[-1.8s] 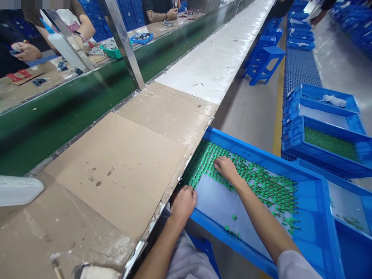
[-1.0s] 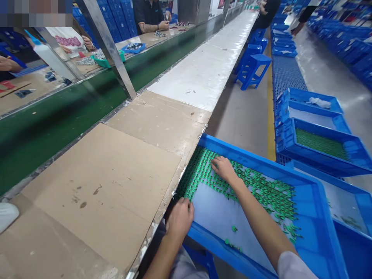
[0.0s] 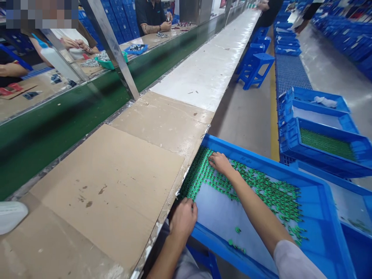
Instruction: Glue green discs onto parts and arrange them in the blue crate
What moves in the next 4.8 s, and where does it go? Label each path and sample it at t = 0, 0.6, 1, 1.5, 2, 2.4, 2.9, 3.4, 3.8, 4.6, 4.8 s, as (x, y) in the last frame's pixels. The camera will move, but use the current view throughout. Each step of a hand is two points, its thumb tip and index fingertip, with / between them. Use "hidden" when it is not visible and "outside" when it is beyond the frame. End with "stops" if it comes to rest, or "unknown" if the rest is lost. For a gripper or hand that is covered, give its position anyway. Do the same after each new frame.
right hand: (209, 161)/(209, 161) (211, 161)/(210, 161) (214, 159)/(213, 161) (214, 164)/(213, 164) (213, 167)/(212, 168) (212, 166)/(212, 168) (212, 165)/(212, 167) (217, 164)/(215, 164) (216, 163)/(216, 165) (217, 163)/(216, 164) (227, 156)/(224, 157)

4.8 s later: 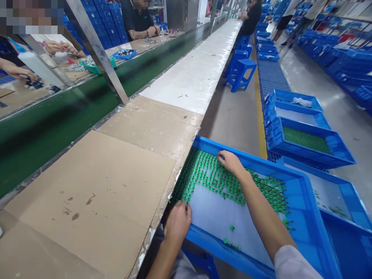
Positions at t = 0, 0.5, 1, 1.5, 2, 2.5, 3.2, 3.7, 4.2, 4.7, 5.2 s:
right hand: (218, 157)/(216, 157) (225, 161)/(222, 161) (225, 163)/(221, 162) (228, 161)/(224, 160) (227, 163)/(221, 162) (226, 163)/(221, 162) (204, 170)/(204, 174) (205, 169)/(204, 171) (208, 172)/(208, 174) (207, 171)/(207, 172) (203, 173)/(204, 176)

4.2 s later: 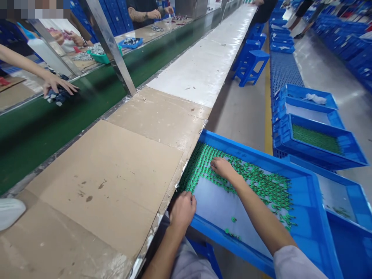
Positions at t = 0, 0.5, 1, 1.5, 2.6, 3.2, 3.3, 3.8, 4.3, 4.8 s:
right hand: (212, 166)/(212, 167) (211, 164)/(211, 165) (207, 167)/(208, 170) (208, 165)/(209, 167) (212, 166)/(212, 165) (206, 173)/(206, 171) (206, 172)/(206, 173) (206, 170)/(207, 170) (220, 168)/(218, 170) (218, 165)/(217, 166)

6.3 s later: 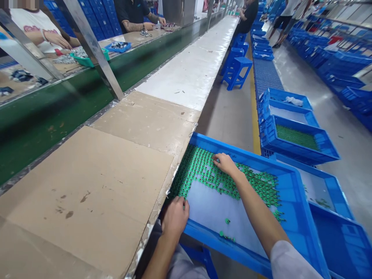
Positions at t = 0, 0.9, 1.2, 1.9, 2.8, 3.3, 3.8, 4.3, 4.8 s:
left hand: (185, 201)/(186, 206) (185, 201)/(186, 206) (185, 201)/(186, 206) (187, 203)/(187, 208) (199, 235)/(195, 245) unknown
right hand: (214, 161)/(213, 161) (216, 163)/(214, 164) (215, 166)/(214, 167) (212, 168)/(211, 170) (208, 166)/(209, 167) (133, 201)/(136, 199) unknown

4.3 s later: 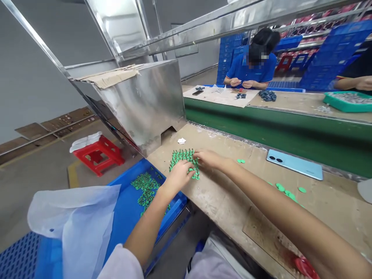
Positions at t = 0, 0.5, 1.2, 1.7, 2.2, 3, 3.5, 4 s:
green disc part with stem: hidden hidden (198, 158) (272, 164) hidden hidden hidden hidden
left hand: (194, 172)/(194, 171) (194, 166)/(199, 167) (195, 167)/(199, 169) (201, 162)/(202, 168) unknown
right hand: (199, 161)/(193, 162) (196, 161)/(193, 162) (199, 157)/(197, 158) (269, 160)/(268, 162) unknown

